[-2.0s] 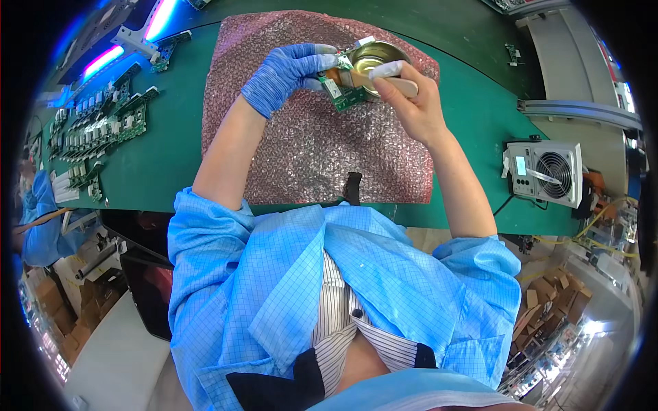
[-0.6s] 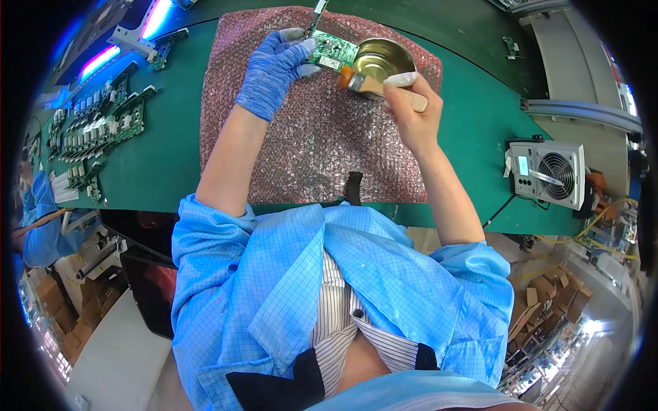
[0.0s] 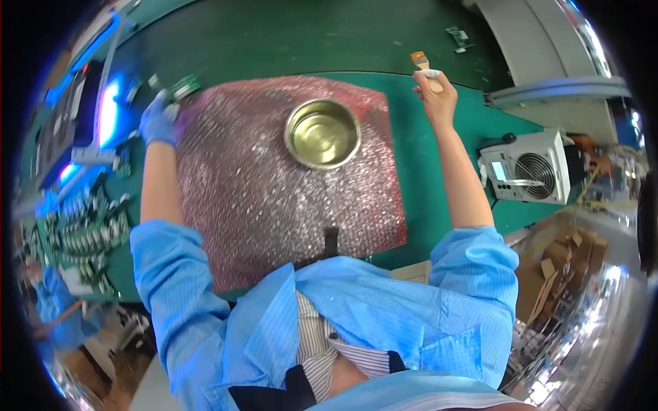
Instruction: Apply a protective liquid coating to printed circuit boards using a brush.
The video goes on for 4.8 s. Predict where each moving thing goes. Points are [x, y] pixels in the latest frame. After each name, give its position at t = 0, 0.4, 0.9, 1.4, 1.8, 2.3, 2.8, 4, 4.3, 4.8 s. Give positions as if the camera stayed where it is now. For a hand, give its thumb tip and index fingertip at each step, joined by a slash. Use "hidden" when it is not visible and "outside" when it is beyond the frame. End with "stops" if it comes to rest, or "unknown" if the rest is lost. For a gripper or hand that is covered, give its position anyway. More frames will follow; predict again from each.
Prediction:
wooden-handled brush: [427, 72] [466, 49] [447, 35] [321, 14] [233, 46] [275, 115] [265, 126] [381, 123] [368, 127] [364, 129]
green circuit board: [183, 88] [148, 86] stops
green circuit board: [458, 39] [458, 39] [437, 25] [268, 38] [201, 124] [215, 198] [228, 208] [240, 200] [231, 192] [244, 178]
left hand: [180, 91]/[177, 88] [163, 127]/[157, 121] [190, 118]/[182, 110] [296, 78]/[266, 50] [222, 113]/[196, 102] [197, 169]/[204, 158] [221, 174]/[214, 156] [235, 172]/[229, 151] [227, 184]/[220, 154] [224, 173]/[226, 155]
right hand: [421, 78]/[423, 78] [453, 61]/[462, 55] [441, 53]/[443, 46] [312, 40]/[316, 33] [226, 82]/[232, 66] [266, 145]/[270, 126] [249, 163]/[261, 136] [395, 127]/[392, 117] [395, 124]/[389, 120] [375, 121]/[372, 121]

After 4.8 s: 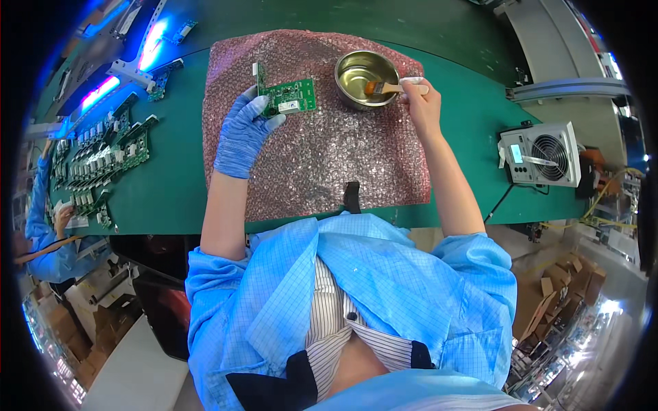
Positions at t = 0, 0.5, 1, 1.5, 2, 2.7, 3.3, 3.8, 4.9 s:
wooden-handled brush: [396, 88] [436, 87] [378, 90] [374, 100] [350, 97] [367, 111] [360, 101] [401, 74] [455, 94]
green circuit board: [287, 97] [303, 90] [335, 125] [321, 108] [322, 110] [311, 104] [303, 78] [259, 47] [101, 76]
left hand: [261, 101]/[264, 89] [275, 80]/[282, 72] [313, 85]/[322, 77] [309, 85]/[316, 75] [306, 82]/[312, 72] [294, 83]/[300, 70] [285, 73]/[281, 62] [250, 44]/[244, 44] [140, 170]/[137, 171]
right hand: [407, 82]/[404, 83] [452, 82]/[446, 81] [401, 92]/[393, 83] [384, 101]/[380, 95] [364, 97]/[361, 90] [384, 101]/[378, 101] [372, 92]/[370, 95] [418, 87]/[416, 78] [439, 98]/[445, 92]

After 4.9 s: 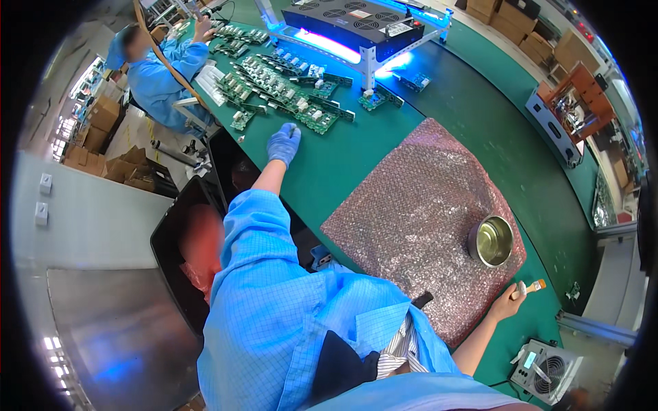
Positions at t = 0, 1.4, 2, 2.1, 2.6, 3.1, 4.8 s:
left hand: [302, 129]/[298, 126] [402, 135]/[399, 131] [398, 132]/[393, 130] stops

